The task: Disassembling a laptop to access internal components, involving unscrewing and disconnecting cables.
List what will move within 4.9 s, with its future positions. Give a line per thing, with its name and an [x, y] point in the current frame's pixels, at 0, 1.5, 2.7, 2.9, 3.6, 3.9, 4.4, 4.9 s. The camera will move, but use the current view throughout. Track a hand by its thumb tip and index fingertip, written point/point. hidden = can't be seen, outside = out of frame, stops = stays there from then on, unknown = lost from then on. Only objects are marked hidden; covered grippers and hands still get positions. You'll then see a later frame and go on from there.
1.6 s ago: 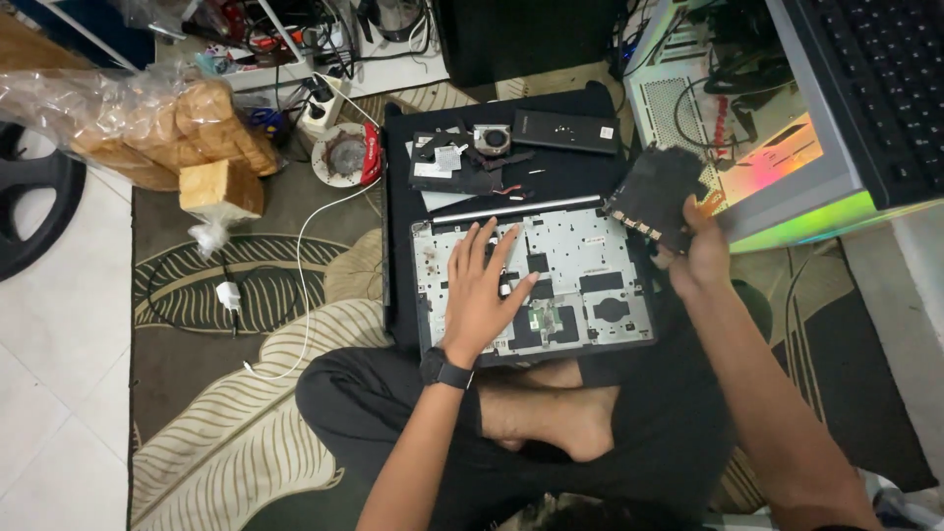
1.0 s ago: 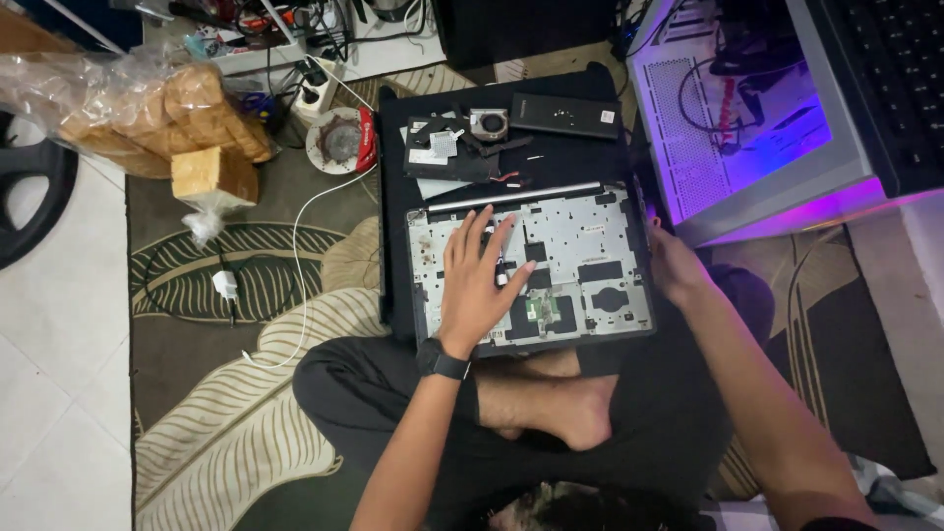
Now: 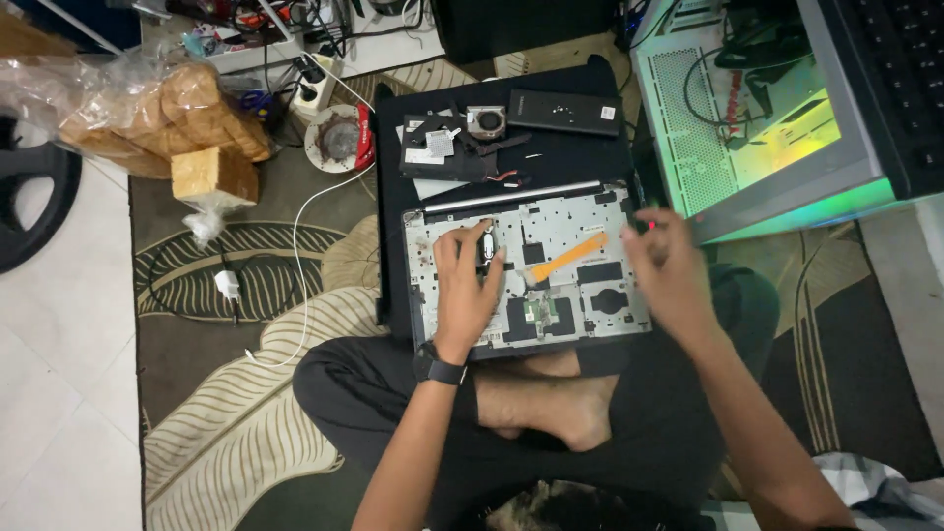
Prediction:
black and silver screwdriver: [487, 248] [445, 260] [613, 192] [623, 190] [669, 170] [643, 158] [638, 166] [638, 172]
left hand: [500, 253]/[490, 224] [455, 248]/[453, 221] [484, 240]/[495, 242] [483, 239]/[496, 241] [486, 242]/[497, 244] stops
right hand: [627, 236]/[640, 219] [475, 287]/[479, 235] [607, 197]/[658, 157] [615, 193]/[665, 156] [658, 174]/[715, 150] [624, 176]/[665, 143] [620, 184]/[662, 152] [626, 182]/[662, 153]

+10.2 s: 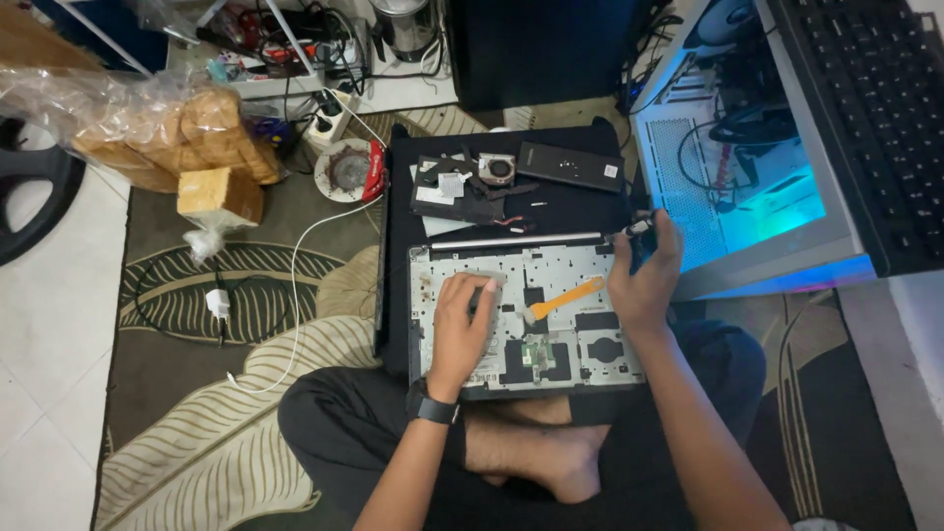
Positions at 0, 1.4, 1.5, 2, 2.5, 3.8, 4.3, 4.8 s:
black and silver screwdriver: [637, 227] [650, 224] [650, 225] [653, 226] [647, 226] [502, 319] stops
left hand: [492, 282]/[501, 286] [490, 280]/[500, 285] [488, 280]/[500, 285] [488, 281]/[500, 286] [490, 281]/[500, 286] [497, 283]/[500, 310] stops
right hand: [624, 236]/[667, 212] [633, 235]/[685, 215] [633, 234]/[685, 213] [635, 234]/[686, 215] [633, 238]/[678, 215] [606, 240]/[616, 244] [612, 237]/[625, 240] [612, 237]/[625, 242]

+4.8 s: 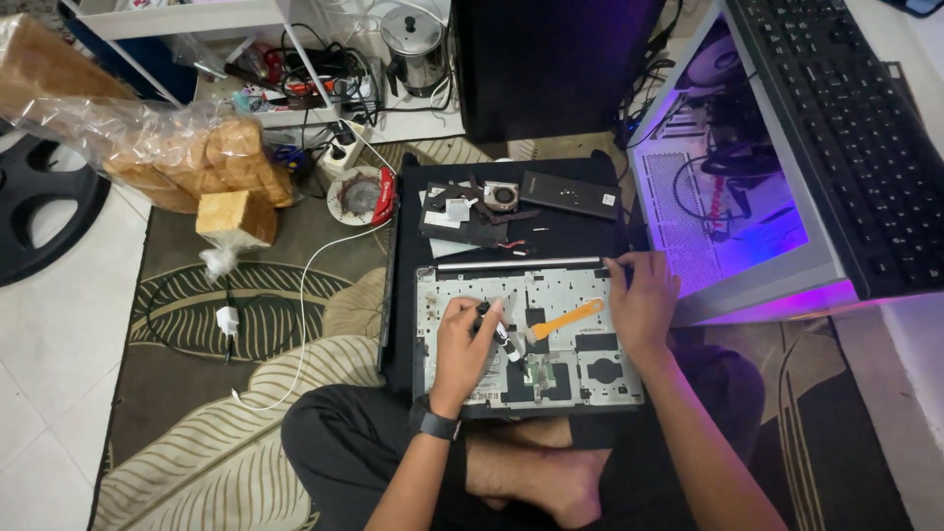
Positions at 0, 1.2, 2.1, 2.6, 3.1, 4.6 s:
black and silver screwdriver: [504, 338] [495, 335] [490, 311] [431, 244] [428, 243] hidden
left hand: [498, 299]/[503, 327] [484, 297]/[502, 321] [456, 296]/[485, 311] [511, 325]/[506, 299] [504, 325]/[501, 294] [510, 323]/[518, 308]
right hand: [609, 261]/[622, 266] [583, 185]/[590, 187] [498, 317]/[493, 272] [421, 261]/[429, 211] [427, 257]/[437, 213] [405, 274]/[384, 246]

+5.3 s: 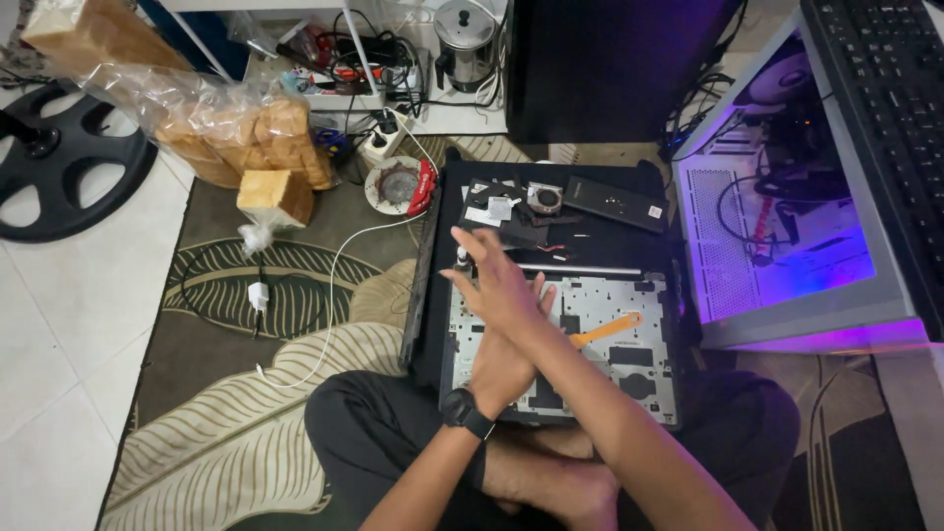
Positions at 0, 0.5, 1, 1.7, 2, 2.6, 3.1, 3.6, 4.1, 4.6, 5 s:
black and silver screwdriver: [462, 255] [466, 250] [464, 254] [465, 255] [469, 246] [467, 245] [467, 241] [475, 240] [524, 216] [548, 329] [549, 325]
left hand: [555, 336]/[562, 323] [555, 335]/[562, 322] [557, 333]/[564, 322] [555, 336]/[563, 324] [556, 334]/[563, 323] [545, 322]/[552, 313] [543, 326]/[550, 313] [543, 323]/[549, 303] [553, 335]/[547, 295] [532, 306]/[523, 278] [527, 304]/[520, 330]
right hand: [448, 275]/[454, 228] [458, 262]/[461, 223] [458, 265]/[452, 226] [448, 269]/[454, 227] [455, 260]/[464, 218] [449, 262]/[467, 213] [462, 256]/[470, 210] [463, 258]/[481, 215] [511, 233]/[537, 205] [550, 336]/[546, 323] [587, 316]/[577, 313]

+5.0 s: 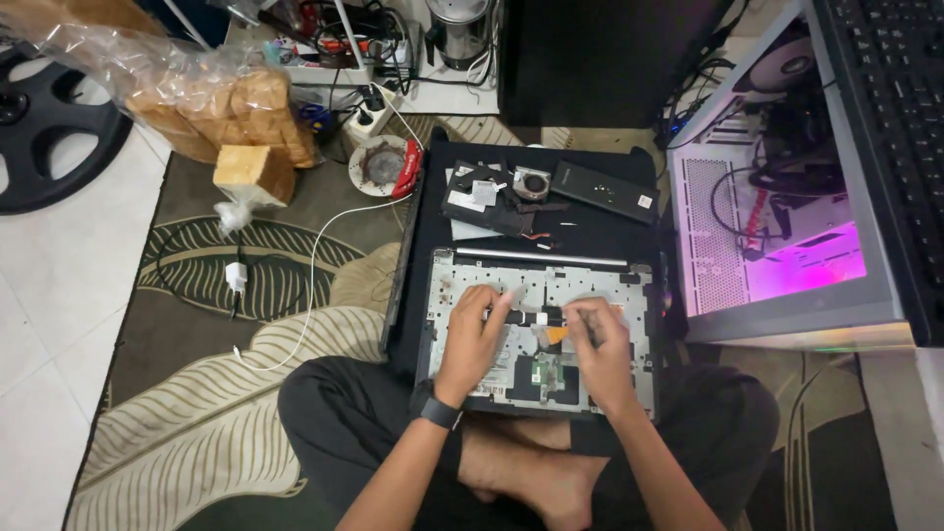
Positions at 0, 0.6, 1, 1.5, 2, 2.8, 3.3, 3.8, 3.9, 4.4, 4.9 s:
small orange brush: [559, 333] [559, 333] [559, 333] [559, 333] [574, 324] [595, 241] [602, 247] stops
black and silver screwdriver: [531, 317] [525, 321] [531, 320] [530, 319] [528, 325] [512, 323] [472, 303] [397, 415] [394, 404] stops
left hand: [510, 294]/[501, 321] [509, 294]/[504, 324] [513, 295]/[508, 323] [513, 294]/[504, 324] [503, 290]/[506, 322] [470, 293]/[492, 334] [479, 326]/[494, 334] [428, 412]/[426, 413] [430, 398]/[422, 406] [430, 395]/[411, 411] [429, 400]/[410, 413]
right hand: [570, 308]/[561, 306] [624, 253]/[643, 251] [619, 182]/[631, 187] [618, 186]/[629, 195] [577, 337]/[572, 317] [611, 258]/[614, 249] [660, 420]/[660, 423] [643, 399]/[620, 410] [641, 399]/[622, 417] [641, 400]/[621, 407] [641, 405]/[621, 396]

